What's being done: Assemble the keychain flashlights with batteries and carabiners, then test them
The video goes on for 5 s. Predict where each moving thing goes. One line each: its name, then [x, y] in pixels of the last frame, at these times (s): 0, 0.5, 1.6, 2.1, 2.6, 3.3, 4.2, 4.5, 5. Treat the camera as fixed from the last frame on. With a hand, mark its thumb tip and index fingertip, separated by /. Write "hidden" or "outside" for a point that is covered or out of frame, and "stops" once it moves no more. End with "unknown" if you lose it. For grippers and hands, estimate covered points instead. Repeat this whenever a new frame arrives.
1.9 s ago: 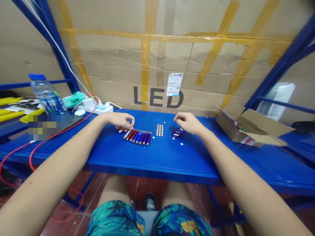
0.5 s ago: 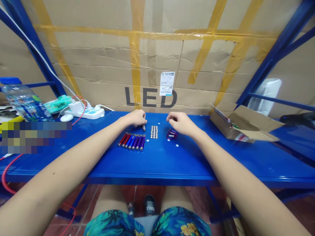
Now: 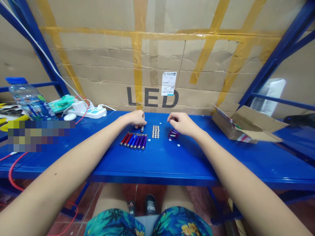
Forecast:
silver keychain flashlight: [142, 128] [146, 112] [171, 116] [172, 116] [169, 119] hidden [168, 125] [167, 125] [165, 126]
small metal flashlight end cap: [142, 131] [146, 123] stops
silver button battery: [153, 137] [153, 137] hidden hidden hidden [162, 124] hidden hidden hidden
silver button battery: [156, 137] [156, 137] [156, 137] [156, 137] [156, 137] [156, 137] hidden hidden [163, 127]
left hand: [146, 126]/[143, 124] [145, 106]/[146, 108] [155, 135]/[158, 140] [157, 139]/[160, 142] [154, 139]/[153, 140] [162, 123]/[163, 124] [157, 139]/[159, 141] [157, 139]/[158, 142] [162, 126]/[163, 126]
right hand: [173, 122]/[168, 123] [165, 118]/[165, 119] [170, 119]/[168, 119] [170, 120]/[169, 120] [169, 124]/[168, 122] [163, 130]/[161, 129] [168, 127]/[163, 127] [167, 128]/[163, 128] [166, 130]/[164, 130]

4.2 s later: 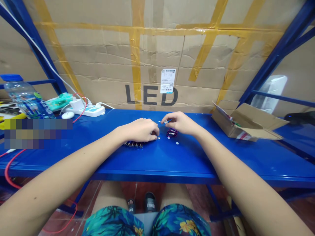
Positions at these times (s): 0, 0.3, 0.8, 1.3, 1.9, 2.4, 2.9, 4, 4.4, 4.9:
silver keychain flashlight: [166, 123] [165, 123] [163, 124] [165, 123] [165, 123] [163, 125] hidden [135, 106] [136, 103] [150, 114]
small metal flashlight end cap: [144, 120] [144, 120] [144, 120] [144, 120] [144, 120] hidden hidden hidden [151, 115] [154, 113]
silver button battery: [159, 138] [159, 138] [159, 138] [159, 138] [158, 138] [161, 124] hidden hidden hidden hidden
left hand: [155, 137]/[157, 139] [155, 137]/[156, 140] [160, 123]/[161, 124] [159, 125]/[161, 126] [157, 139]/[156, 141] [161, 123]/[161, 123] [160, 123]/[163, 125] [136, 101]/[139, 100] [139, 103]/[142, 100] [154, 117]/[155, 117]
right hand: [167, 125]/[162, 125] [166, 126]/[161, 126] [164, 127]/[162, 128] [166, 127]/[163, 126] [167, 127]/[164, 126] [164, 128]/[163, 128] [163, 129]/[162, 128] [145, 121]/[143, 122] [152, 114]/[153, 116] [156, 113]/[156, 114]

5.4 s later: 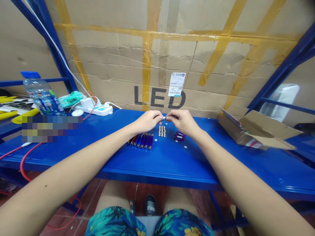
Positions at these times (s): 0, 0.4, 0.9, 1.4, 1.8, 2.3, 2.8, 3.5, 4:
left hand: [163, 117]/[162, 123] [165, 120]/[165, 122] [165, 118]/[164, 121] [164, 118]/[164, 122] [167, 121]/[163, 124] [165, 122]/[165, 124] [166, 120]/[165, 122] stops
right hand: [168, 118]/[167, 120] [167, 121]/[170, 125] [168, 120]/[170, 124] [169, 120]/[170, 125] [169, 121]/[170, 125] [168, 122]/[173, 126] stops

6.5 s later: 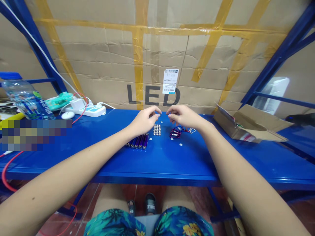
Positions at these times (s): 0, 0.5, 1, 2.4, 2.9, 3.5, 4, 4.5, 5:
silver keychain flashlight: [156, 113] [148, 113] [148, 113] [157, 121] [159, 122] [161, 121] [163, 121] [161, 120] [160, 120]
silver carabiner: [192, 130] [191, 130] [202, 136] [166, 119] hidden hidden hidden hidden [167, 118]
left hand: [158, 115]/[162, 115] [154, 112]/[154, 115] [154, 113]/[154, 115] [164, 121]/[163, 121] [162, 122]/[163, 121] [163, 122]/[165, 121] [164, 122]/[165, 121] [164, 121]/[165, 121] [163, 120]/[164, 121]
right hand: [170, 117]/[167, 116] [190, 132]/[192, 132] [199, 137]/[201, 136] [168, 120]/[161, 119] [166, 121]/[161, 119] [167, 121]/[161, 122] [169, 120]/[162, 121] [170, 125]/[165, 127] [168, 119]/[167, 121]

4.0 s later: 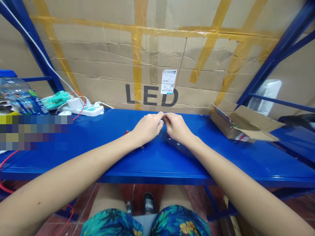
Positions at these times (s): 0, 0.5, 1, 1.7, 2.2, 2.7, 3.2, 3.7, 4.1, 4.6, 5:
silver keychain flashlight: [161, 121] [159, 120] [158, 120] [155, 117] [157, 118] [156, 118] [143, 115] [142, 118] [141, 121] [140, 124] [140, 124]
silver button battery: hidden hidden hidden hidden hidden [227, 147] [227, 147] [227, 147] [225, 146] [222, 146] [220, 146]
left hand: [162, 122]/[163, 121] [162, 121]/[163, 121] [161, 120]/[162, 121] [159, 118]/[159, 121] [163, 119]/[161, 123] [160, 121]/[159, 123] [145, 117]/[144, 117] [145, 123]/[143, 121] [146, 121]/[143, 121] [143, 116]/[140, 120] [142, 114]/[140, 118]
right hand: [167, 120]/[160, 121] [168, 125]/[163, 127] [166, 119]/[165, 121] [162, 118]/[165, 120] [165, 120]/[171, 120] [163, 123]/[168, 121] [167, 120]/[167, 121] [168, 121]/[168, 120] [163, 118]/[165, 119] [185, 111]/[183, 112] [223, 145]/[222, 143]

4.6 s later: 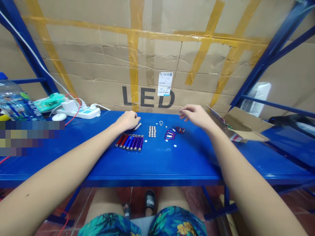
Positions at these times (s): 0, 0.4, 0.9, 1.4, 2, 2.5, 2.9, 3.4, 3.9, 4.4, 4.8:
small open cardboard box: [238, 125] [238, 125] [238, 125] [238, 123] [220, 116] [209, 110] [201, 111] [191, 111] [191, 112] [192, 112] [193, 112]
silver button battery: [217, 147] [215, 146] [187, 145] [158, 143] stops
left hand: [140, 118]/[137, 122] [139, 116]/[137, 120] [138, 119]/[137, 122] [138, 112]/[138, 117] [145, 114]/[149, 115] [161, 113]/[165, 115] [190, 108]/[192, 112] [187, 112]/[188, 115] [197, 112]/[199, 115] [190, 119]/[193, 118] [199, 120]/[197, 115]
right hand: [182, 113]/[180, 114] [218, 146]/[217, 144] [180, 144]/[177, 148] [217, 134]/[223, 131] [210, 127]/[209, 126] [212, 127]/[208, 127] [208, 127]/[201, 128] [198, 126]/[195, 131] [198, 127]/[194, 130] [204, 125]/[198, 124] [205, 125]/[200, 125]

